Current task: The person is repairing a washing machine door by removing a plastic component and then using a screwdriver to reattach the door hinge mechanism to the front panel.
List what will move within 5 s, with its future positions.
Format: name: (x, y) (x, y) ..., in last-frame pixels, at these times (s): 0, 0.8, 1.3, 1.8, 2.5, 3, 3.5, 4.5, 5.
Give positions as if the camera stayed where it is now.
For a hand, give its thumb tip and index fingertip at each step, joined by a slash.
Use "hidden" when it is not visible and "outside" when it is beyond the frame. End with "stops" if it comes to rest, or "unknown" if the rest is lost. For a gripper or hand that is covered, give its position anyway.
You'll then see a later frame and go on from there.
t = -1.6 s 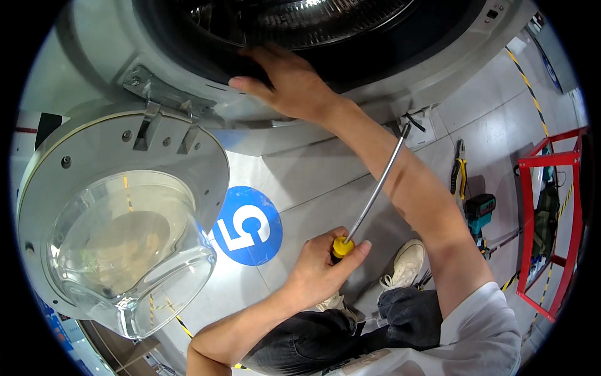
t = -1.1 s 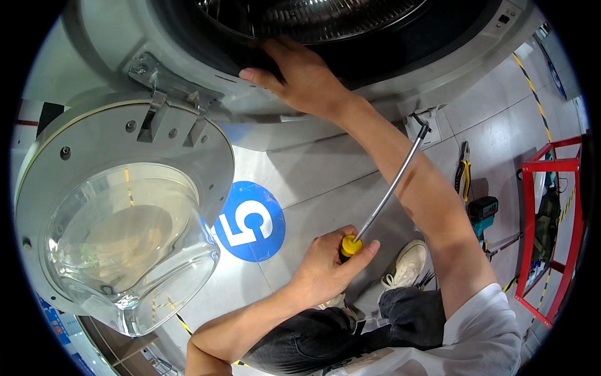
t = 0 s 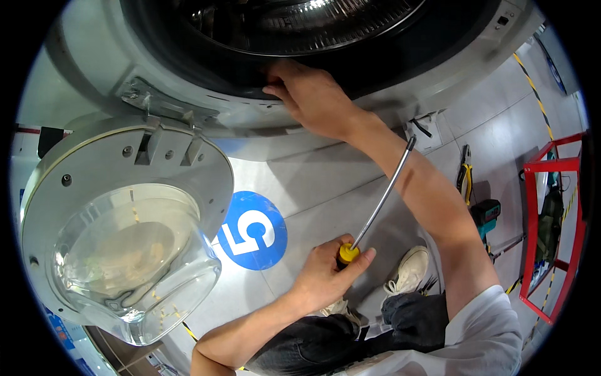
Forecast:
yellow and black screwdriver: (365, 228) (365, 226) (354, 218) (376, 224) (371, 154) (349, 140) (385, 165) (372, 184) (402, 214)
black rubber door gasket: (296, 75) (290, 73) (268, 47) (262, 44) (265, 39) (269, 52) (346, 77) stops
left hand: (370, 255)/(354, 263) (372, 252)/(355, 261) (362, 246)/(348, 255) (360, 227)/(346, 225) (350, 149)/(342, 148) (346, 151)/(333, 154) (371, 176)/(358, 166) (386, 189)/(388, 202) (419, 242)/(430, 239)
right hand: (269, 91)/(278, 83) (228, 95)/(244, 86) (256, 27)/(271, 29) (251, 24)/(264, 30) (249, 26)/(261, 31) (264, 37)/(279, 38) (365, 174)/(357, 154) (395, 241)/(409, 212) (414, 291)/(435, 258)

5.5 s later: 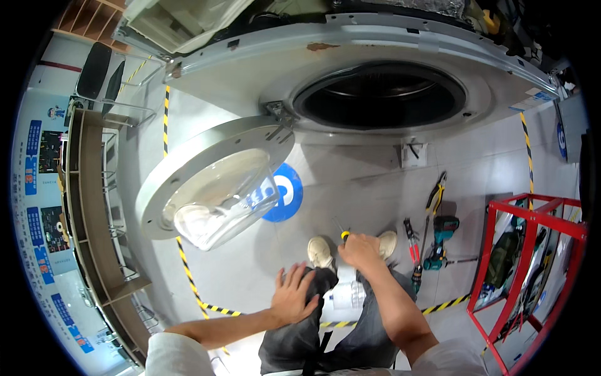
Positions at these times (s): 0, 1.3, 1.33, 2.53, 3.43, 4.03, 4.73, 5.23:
yellow and black screwdriver: (346, 235) (415, 351) (416, 349) (460, 330) (413, 345) (438, 323) (423, 349) (458, 325)
left hand: (317, 300)/(316, 275) (223, 346)/(211, 337) (221, 349)/(209, 341) (216, 323)/(207, 311) (199, 291)/(194, 283) (208, 252)/(203, 247) (207, 309)/(200, 298) (210, 309)/(203, 299)
right hand: (343, 246)/(352, 247) (415, 358)/(411, 364) (415, 357)/(411, 363) (458, 341)/(451, 341) (409, 359)/(403, 360) (432, 333)/(422, 338) (424, 355)/(417, 360) (458, 340)/(451, 334)

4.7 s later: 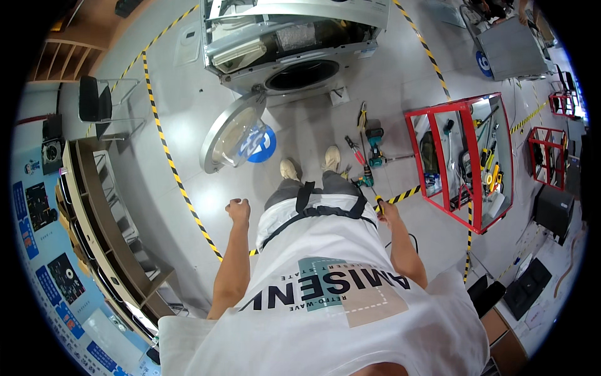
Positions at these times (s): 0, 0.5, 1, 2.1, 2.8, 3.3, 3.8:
yellow and black screwdriver: (377, 197) (383, 169) (379, 185) (373, 182) stops
right hand: (380, 201)/(378, 208) (387, 175)/(385, 178) (381, 190)/(380, 194) (376, 188)/(373, 192) stops

